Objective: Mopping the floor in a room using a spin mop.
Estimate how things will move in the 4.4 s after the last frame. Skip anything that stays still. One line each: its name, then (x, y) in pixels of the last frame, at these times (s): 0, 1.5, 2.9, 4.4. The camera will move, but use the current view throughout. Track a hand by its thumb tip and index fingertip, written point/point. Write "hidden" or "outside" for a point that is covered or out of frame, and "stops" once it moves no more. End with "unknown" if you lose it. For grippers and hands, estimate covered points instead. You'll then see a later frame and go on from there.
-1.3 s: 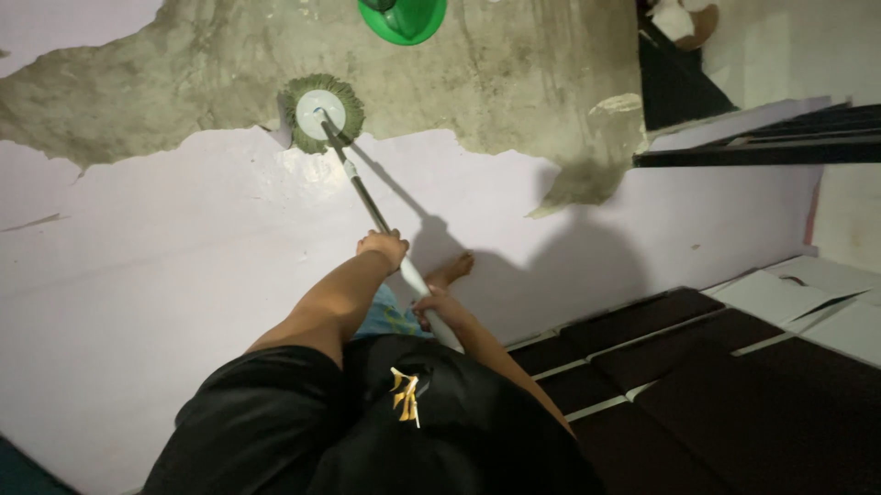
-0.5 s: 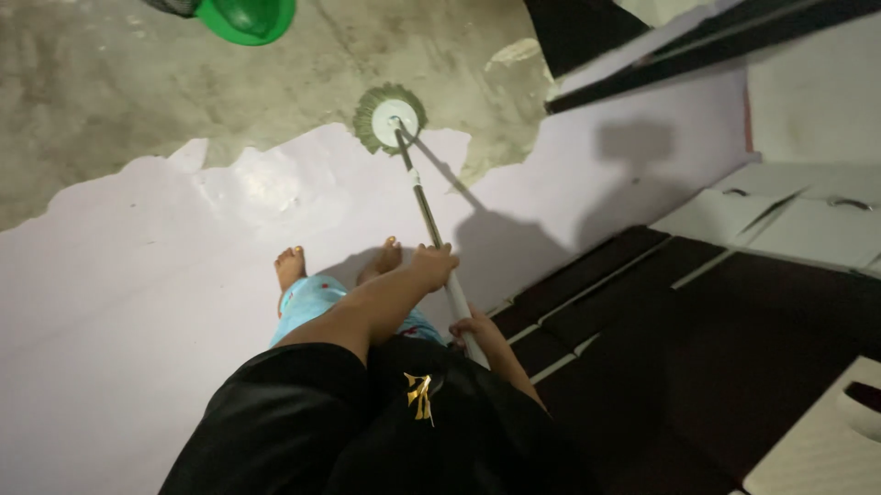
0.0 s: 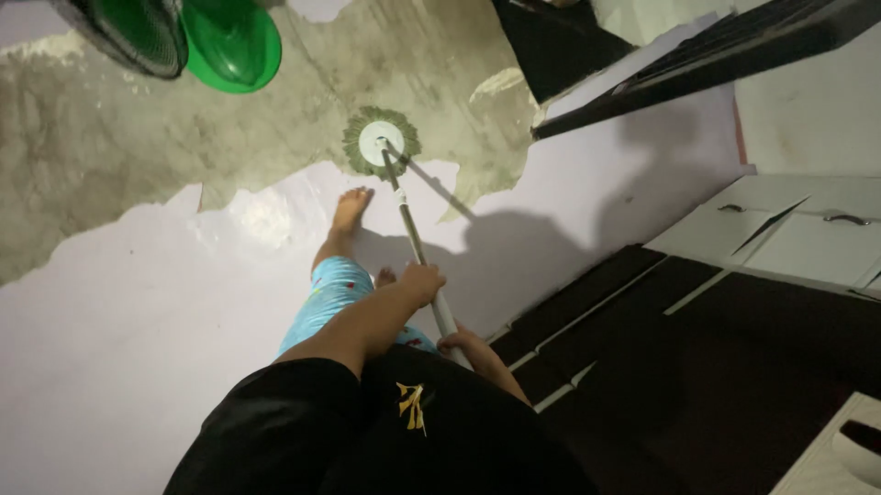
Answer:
spin mop with round green head: (407, 216) (446, 195) (484, 62) (526, 113)
left hand: (431, 293)/(438, 286) (456, 278)/(455, 277) (476, 140)/(482, 136) (493, 182)/(497, 181)
right hand: (441, 340)/(436, 316) (469, 321)/(463, 304) (483, 167)/(479, 154) (507, 201)/(511, 193)

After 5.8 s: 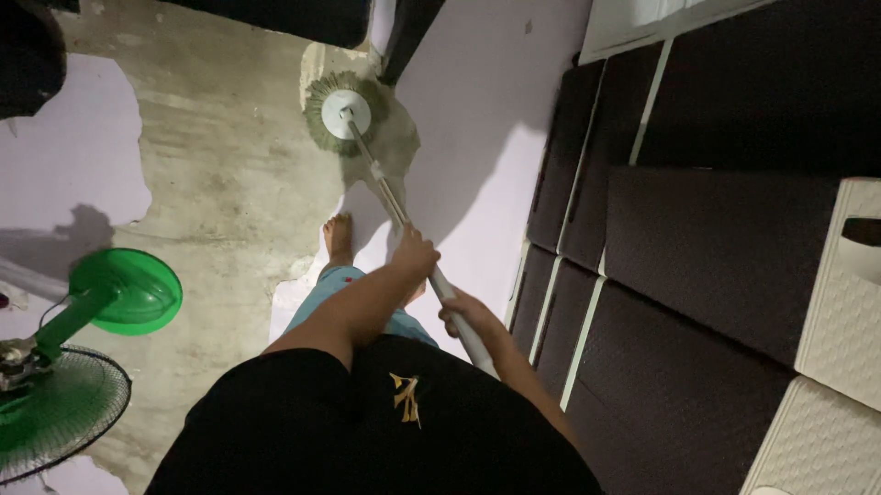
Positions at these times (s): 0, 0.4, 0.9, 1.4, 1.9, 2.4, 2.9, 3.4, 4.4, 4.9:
spin mop with round green head: (384, 188) (369, 171) (371, 244) (340, 234) (208, 196) (217, 208) (308, 248) (238, 255) (313, 261) (352, 306)
left hand: (424, 270)/(430, 260) (407, 245)/(407, 241) (429, 307)/(428, 303) (416, 290)/(416, 288) (311, 238)/(310, 233) (324, 243)/(326, 235) (402, 253)/(401, 246) (338, 248)/(336, 242) (408, 240)/(403, 234) (442, 266)/(431, 253)
right hand: (444, 301)/(433, 284) (415, 280)/(411, 275) (461, 345)/(449, 327) (446, 335)/(431, 303) (331, 281)/(319, 248) (360, 284)/(341, 254) (437, 270)/(408, 245) (372, 275)/(340, 251) (457, 259)/(421, 242) (451, 311)/(409, 296)

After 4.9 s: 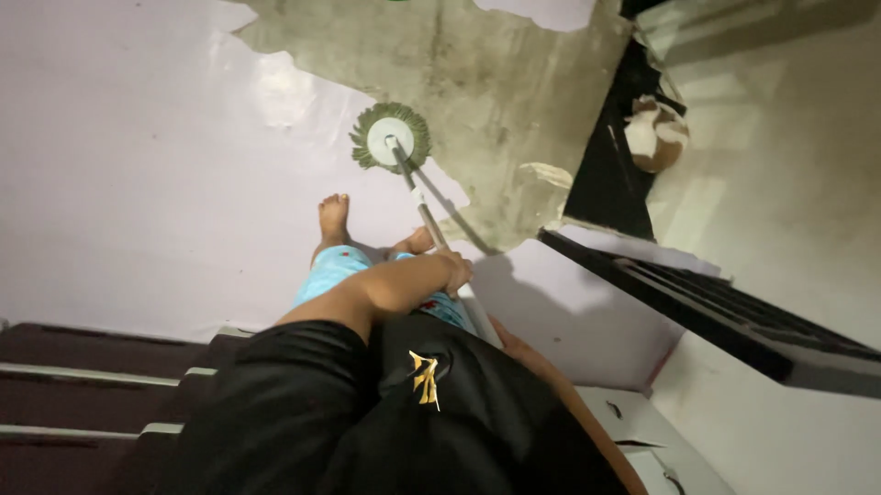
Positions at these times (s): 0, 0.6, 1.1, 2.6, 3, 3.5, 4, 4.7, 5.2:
spin mop with round green head: (425, 214) (284, 151) (300, 224) (126, 245) (223, 234) (160, 237) (18, 256) (49, 254) (118, 249)
left hand: (449, 301)/(453, 287) (345, 214)/(347, 204) (382, 256)/(384, 248) (244, 243)/(245, 230) (326, 243)/(329, 231) (255, 244)/(256, 228) (130, 251)/(141, 246) (177, 249)/(182, 243) (230, 250)/(234, 241)
right hand: (470, 330)/(465, 284) (368, 290)/(345, 238) (413, 329)/(395, 301) (264, 283)/(247, 253) (363, 255)/(339, 235) (286, 243)/(263, 222) (131, 278)/(118, 246) (173, 279)/(164, 252) (246, 266)/(235, 247)

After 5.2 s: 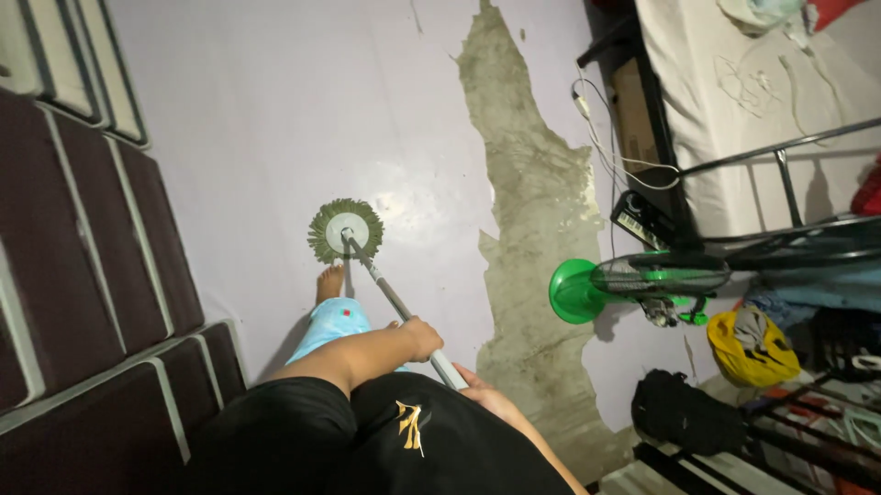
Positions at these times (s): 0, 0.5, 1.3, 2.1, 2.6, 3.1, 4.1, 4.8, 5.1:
spin mop with round green head: (384, 286) (334, 224) (285, 169) (326, 234) (281, 159) (231, 83) (294, 177) (245, 91) (208, 2)
left hand: (423, 356)/(427, 353) (374, 288)/(381, 289) (321, 243)/(328, 243) (353, 307)/(361, 305) (309, 233)/(317, 235) (269, 161)/(276, 166) (309, 261)/(316, 260) (263, 167)/(272, 168) (229, 87)/(244, 85)
right hand: (456, 398)/(443, 368) (395, 318)/(391, 295) (329, 272)/(336, 254) (381, 350)/(375, 326) (325, 257)/(332, 244) (254, 168)/(276, 165) (324, 294)/(329, 282) (253, 189)/(271, 181) (209, 80)/(237, 84)

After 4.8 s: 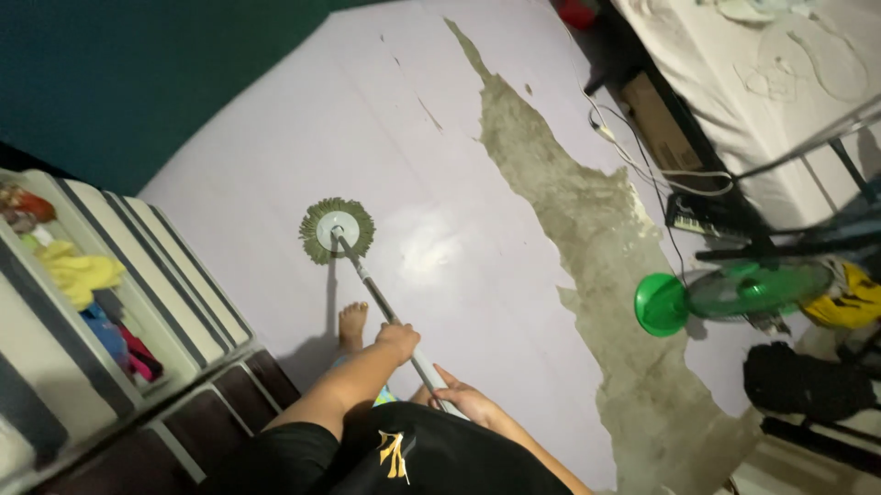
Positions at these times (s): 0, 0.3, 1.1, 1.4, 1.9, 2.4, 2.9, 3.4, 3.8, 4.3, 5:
spin mop with round green head: (372, 289) (319, 229) (379, 283) (378, 283) (310, 214) (246, 167) (333, 213) (402, 257) (363, 177) (331, 114) (401, 255)
left hand: (409, 346)/(411, 340) (355, 289)/(360, 277) (419, 349)/(421, 342) (410, 344)/(418, 337) (354, 272)/(359, 267) (289, 223)/(292, 220) (365, 277)/(369, 278) (406, 325)/(413, 328) (370, 244)/(372, 247) (333, 181)/(336, 184) (366, 321)/(372, 326)
right hand: (435, 390)/(430, 364) (372, 319)/(376, 296) (465, 377)/(450, 359) (459, 384)/(443, 359) (384, 307)/(377, 286) (296, 249)/(305, 229) (390, 315)/(389, 298) (426, 379)/(425, 348) (377, 283)/(377, 255) (320, 210)/(327, 193) (338, 374)/(351, 346)

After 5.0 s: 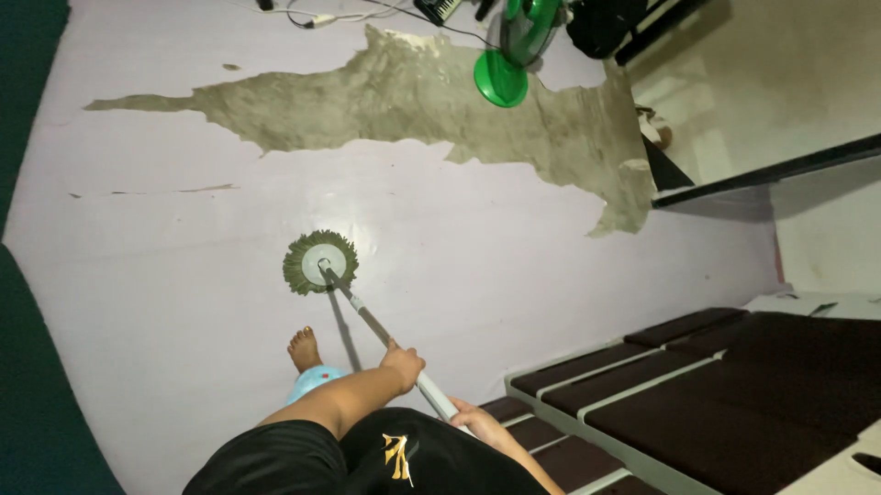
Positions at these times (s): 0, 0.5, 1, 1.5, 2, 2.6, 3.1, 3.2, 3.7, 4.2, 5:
spin mop with round green head: (368, 318) (327, 282) (300, 248) (383, 306) (376, 277) (366, 201) (407, 295) (411, 325) (418, 372) (486, 319) (469, 332)
left hand: (411, 375)/(417, 369) (358, 341)/(364, 337) (324, 311)/(332, 300) (403, 376)/(408, 373) (389, 341)/(394, 340) (361, 258)/(367, 262) (364, 359)/(379, 360) (357, 382)/(373, 388) (359, 420)/(364, 425) (425, 350)/(432, 354) (398, 366)/(404, 368)
right hand: (452, 427)/(430, 401) (377, 396)/(364, 367) (333, 353)/(333, 328) (419, 427)/(412, 398) (398, 387)/(395, 357) (364, 284)/(368, 269) (350, 407)/(359, 389) (335, 435)/(342, 420) (337, 464)/(345, 448) (426, 375)/(430, 360) (389, 406)/(394, 396)

